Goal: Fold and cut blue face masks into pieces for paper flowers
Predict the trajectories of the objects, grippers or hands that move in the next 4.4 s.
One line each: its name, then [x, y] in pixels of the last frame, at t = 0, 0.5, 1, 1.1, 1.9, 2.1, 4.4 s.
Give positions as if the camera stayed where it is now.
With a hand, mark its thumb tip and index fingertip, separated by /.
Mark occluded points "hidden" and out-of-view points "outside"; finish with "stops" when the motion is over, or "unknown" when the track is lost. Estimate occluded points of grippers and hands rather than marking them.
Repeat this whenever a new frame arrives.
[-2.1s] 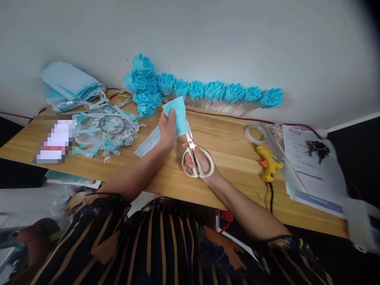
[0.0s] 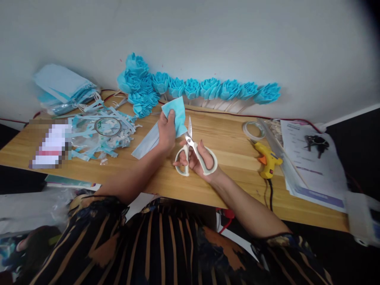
folded blue mask piece: [176, 115] [169, 112] [165, 108] [166, 109] [167, 109] [170, 111] [165, 108]
left hand: [173, 106]/[173, 111] [165, 104]/[167, 106] [162, 104]/[163, 102] [161, 103]/[163, 103] [162, 102]/[164, 104] [164, 104]/[166, 104] [161, 101]/[163, 104]
right hand: [200, 138]/[180, 146] [197, 140]/[177, 149] [196, 145]/[178, 152] [195, 144]/[178, 151] [195, 144]/[177, 150] [196, 142]/[178, 148] [194, 145]/[178, 152]

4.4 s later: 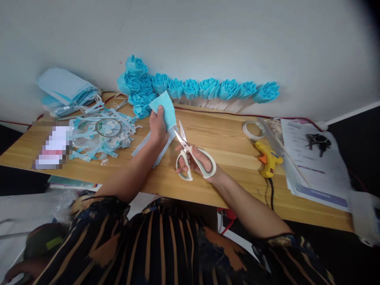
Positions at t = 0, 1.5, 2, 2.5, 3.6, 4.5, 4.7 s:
folded blue mask piece: [164, 108] [169, 110] hidden hidden [178, 116] stops
white-handled scissors: [186, 147] [187, 145] [187, 144] [189, 142] [191, 141] stops
right hand: [192, 145]/[177, 151] [193, 143]/[178, 149] [193, 143]/[178, 148] [193, 139]/[178, 145] [197, 137]/[181, 143] stops

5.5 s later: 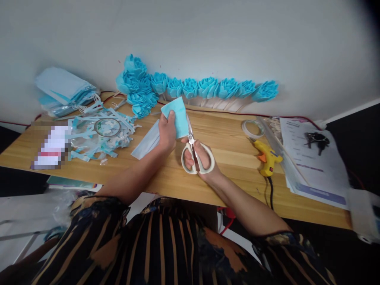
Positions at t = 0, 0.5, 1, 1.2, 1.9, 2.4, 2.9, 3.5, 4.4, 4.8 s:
white-handled scissors: [192, 140] [192, 140] [192, 140] [192, 140] [194, 139] [193, 138] [192, 139] [192, 138] [197, 138] [203, 132]
right hand: [196, 138]/[182, 142] [194, 140]/[183, 143] [203, 135]/[179, 141] [204, 135]/[180, 141] [204, 135]/[182, 141] [201, 135]/[182, 140] [198, 137]/[182, 142] [202, 129]/[181, 142] [212, 131]/[192, 144] [216, 123]/[194, 134]

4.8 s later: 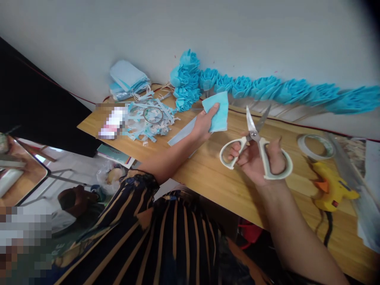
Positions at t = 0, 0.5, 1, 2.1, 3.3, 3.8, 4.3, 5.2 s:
white-handled scissors: [254, 136] [256, 136] [250, 138] [237, 145] [240, 140] stops
left hand: [219, 103]/[219, 107] [219, 104]/[220, 105] [215, 99]/[217, 103] [212, 95]/[213, 99] [218, 103]/[220, 107] [224, 102]/[222, 110] unknown
right hand: [276, 129]/[241, 136] [267, 128]/[246, 133] [257, 137]/[237, 142] [243, 143]/[219, 145] [248, 131]/[222, 139] [250, 133]/[223, 139] [246, 133]/[223, 139] [252, 134]/[227, 139]

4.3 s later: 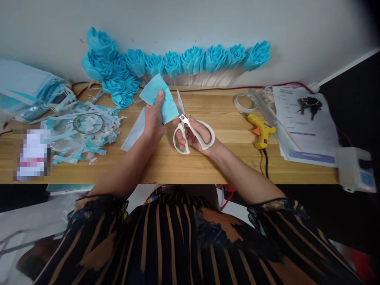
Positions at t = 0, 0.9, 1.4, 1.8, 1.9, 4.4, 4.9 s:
white-handled scissors: [185, 120] [185, 119] [184, 119] [183, 120] [183, 119] [181, 127] [182, 126]
right hand: [186, 111]/[172, 124] [190, 110]/[174, 123] [187, 111]/[171, 122] [187, 114]/[173, 125] [189, 112]/[173, 125] [189, 121]/[169, 136] [189, 118]/[169, 134]

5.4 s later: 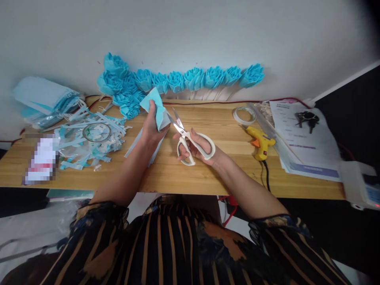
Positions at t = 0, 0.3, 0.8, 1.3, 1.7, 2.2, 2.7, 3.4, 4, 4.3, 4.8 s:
folded blue mask piece: [156, 108] [150, 105] [154, 106] [158, 107] [160, 107] [160, 107] [165, 107] [169, 108] stops
white-handled scissors: [184, 133] [187, 131] [186, 136] [184, 135] [185, 134] [183, 133] [187, 128] [191, 127] stops
right hand: [188, 124]/[172, 139] [192, 122]/[174, 136] [193, 125]/[174, 143] [191, 124]/[171, 142] [191, 124]/[171, 140] [189, 123]/[172, 140] [195, 119]/[175, 135] [198, 117]/[177, 133] [199, 116]/[180, 132] [200, 115]/[180, 130] [202, 116]/[179, 129]

